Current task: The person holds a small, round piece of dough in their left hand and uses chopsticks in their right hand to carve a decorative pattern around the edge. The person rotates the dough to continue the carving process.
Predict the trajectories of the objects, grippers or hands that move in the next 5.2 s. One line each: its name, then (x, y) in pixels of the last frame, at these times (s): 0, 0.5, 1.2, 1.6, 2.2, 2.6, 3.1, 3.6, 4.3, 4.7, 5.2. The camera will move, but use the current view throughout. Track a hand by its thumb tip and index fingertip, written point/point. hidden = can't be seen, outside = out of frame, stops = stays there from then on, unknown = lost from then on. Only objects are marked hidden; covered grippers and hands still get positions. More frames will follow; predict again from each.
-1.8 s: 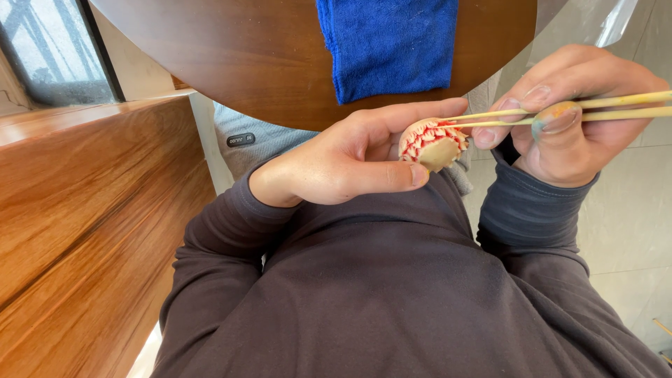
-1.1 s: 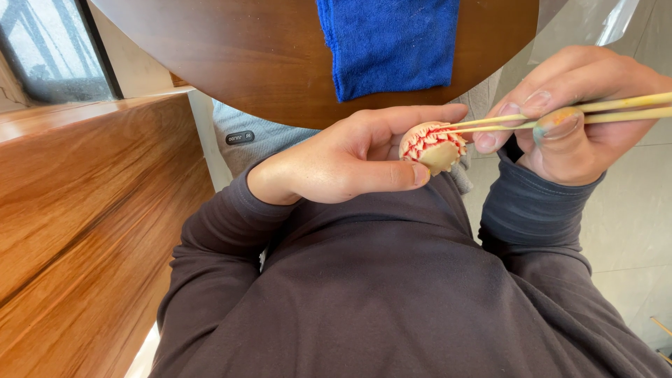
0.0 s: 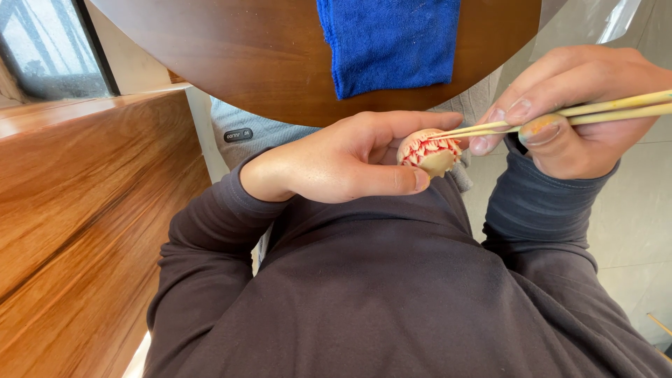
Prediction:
round cream and red dough flower: (428, 153) (426, 152) (426, 152) (424, 152) (425, 154) (425, 154) (432, 77) (452, 42) (457, 42) stops
pair of pointed wooden chopsticks: (562, 118) (559, 120) (554, 121) (551, 119) (549, 116) (553, 115) (616, 103) (528, 177) (527, 174) (527, 174) (518, 175)
left hand: (426, 181)/(464, 119) (423, 181)/(460, 118) (424, 179)/(459, 120) (424, 180)/(454, 121) (423, 182)/(455, 123) (422, 182)/(454, 124) (381, 52)/(448, 30) (369, 35)/outside (374, 36)/outside (379, 39)/outside (383, 43)/outside
right hand: (536, 123)/(515, 113) (536, 123)/(511, 116) (512, 132)/(496, 124) (501, 134)/(489, 122) (505, 130)/(488, 118) (515, 130)/(496, 118) outside/(630, 84) (512, 170)/(518, 148) (511, 166)/(512, 145) (513, 164)/(514, 144) (499, 163)/(500, 142)

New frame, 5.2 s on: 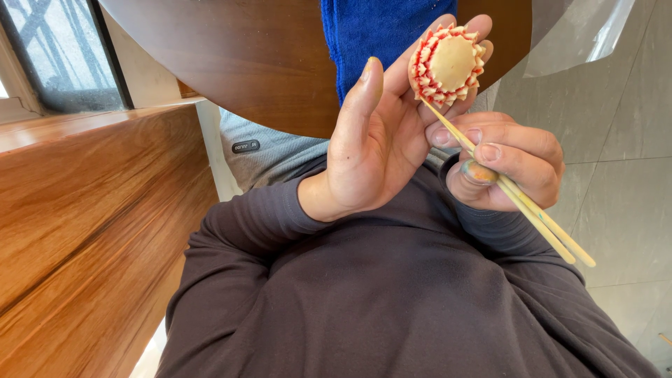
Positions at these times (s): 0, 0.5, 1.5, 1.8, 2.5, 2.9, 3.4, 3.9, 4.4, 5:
round cream and red dough flower: (447, 64) (448, 65) (420, 53) (330, 27) (332, 31) (331, 34) (328, 35) (341, 38) (357, 47) (376, 68)
pair of pointed wooden chopsticks: (501, 181) (504, 181) (528, 172) (470, 135) (511, 117) (486, 38) (505, 31) (505, 12) (593, 48) (543, 152)
left hand: (376, 63)/(452, 22) (377, 66)/(451, 22) (343, 58)/(422, 12) (255, 48)/outside (259, 49)/outside (256, 52)/(338, 0) (252, 54)/(338, 1) (268, 52)/outside (322, 72)/outside (387, 97)/(382, 10)
right hand: (483, 170)/(484, 151) (494, 174)/(495, 155) (516, 165)/(522, 144) (446, 115)/(455, 106) (492, 99)/(487, 85) (459, 24)/(444, 20) (474, 13)/(462, 15) outside/(463, 5) (581, 21)/(555, 24) (531, 134)/(523, 113)

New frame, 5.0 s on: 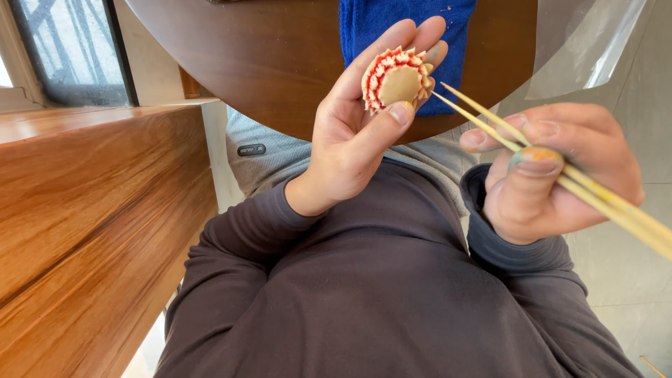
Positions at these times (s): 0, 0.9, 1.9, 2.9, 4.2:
round cream and red dough flower: (397, 81) (409, 105) stops
pair of pointed wooden chopsticks: (551, 166) (519, 208) (512, 209) (517, 212) (530, 208)
left hand: (407, 108)/(406, 28) (433, 124)/(422, 47) (435, 128)/(425, 49) (438, 129)/(428, 48) (433, 130)/(423, 52)
right hand: (542, 149)/(533, 130) (507, 197)/(511, 174) (500, 195)/(505, 177) (507, 196)/(511, 178) (529, 192)/(528, 172)

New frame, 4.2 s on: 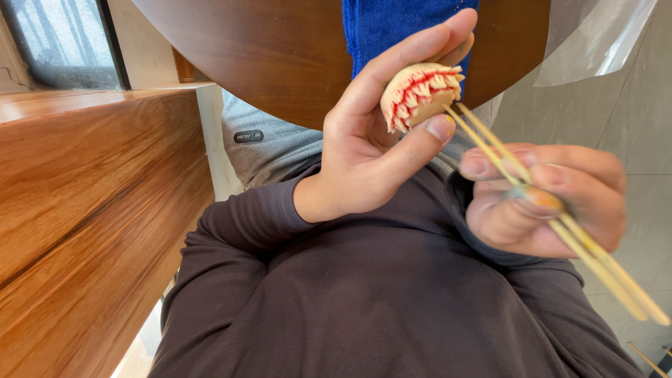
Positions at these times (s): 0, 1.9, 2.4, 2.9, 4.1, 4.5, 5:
round cream and red dough flower: (421, 97) (368, 47) (388, 63) (379, 73) (381, 79) (381, 82) (380, 84)
pair of pointed wooden chopsticks: (548, 206) outside (563, 123) (542, 153) (535, 160) stops
left hand: (446, 120)/(438, 34) (313, 30)/outside (366, 101)/outside (401, 99)/(366, 15) (411, 102)/(373, 35) (409, 107)/(373, 40) (401, 117)/(371, 42)
right hand: (548, 189)/(547, 167) outside (554, 80)/(521, 99) (523, 109)/(488, 124) (508, 113)/(482, 121) (503, 116)/(470, 132) (503, 120)/(492, 120)

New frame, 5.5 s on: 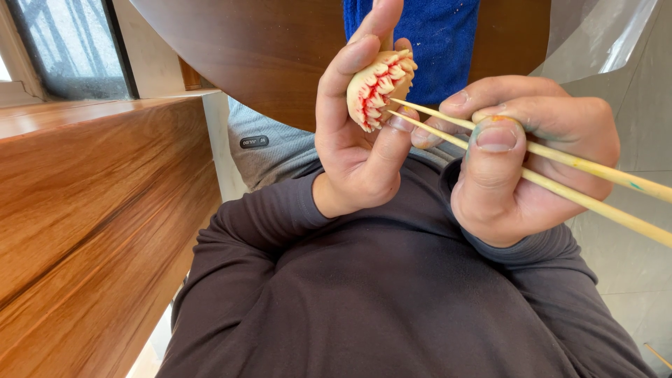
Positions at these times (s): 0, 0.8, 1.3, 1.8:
pair of pointed wooden chopsticks: (532, 163) (536, 166) (538, 170) (534, 183)
right hand: (498, 113)/(477, 126) (502, 124)/(486, 137) (505, 127)/(481, 143) (493, 142)/(460, 142)

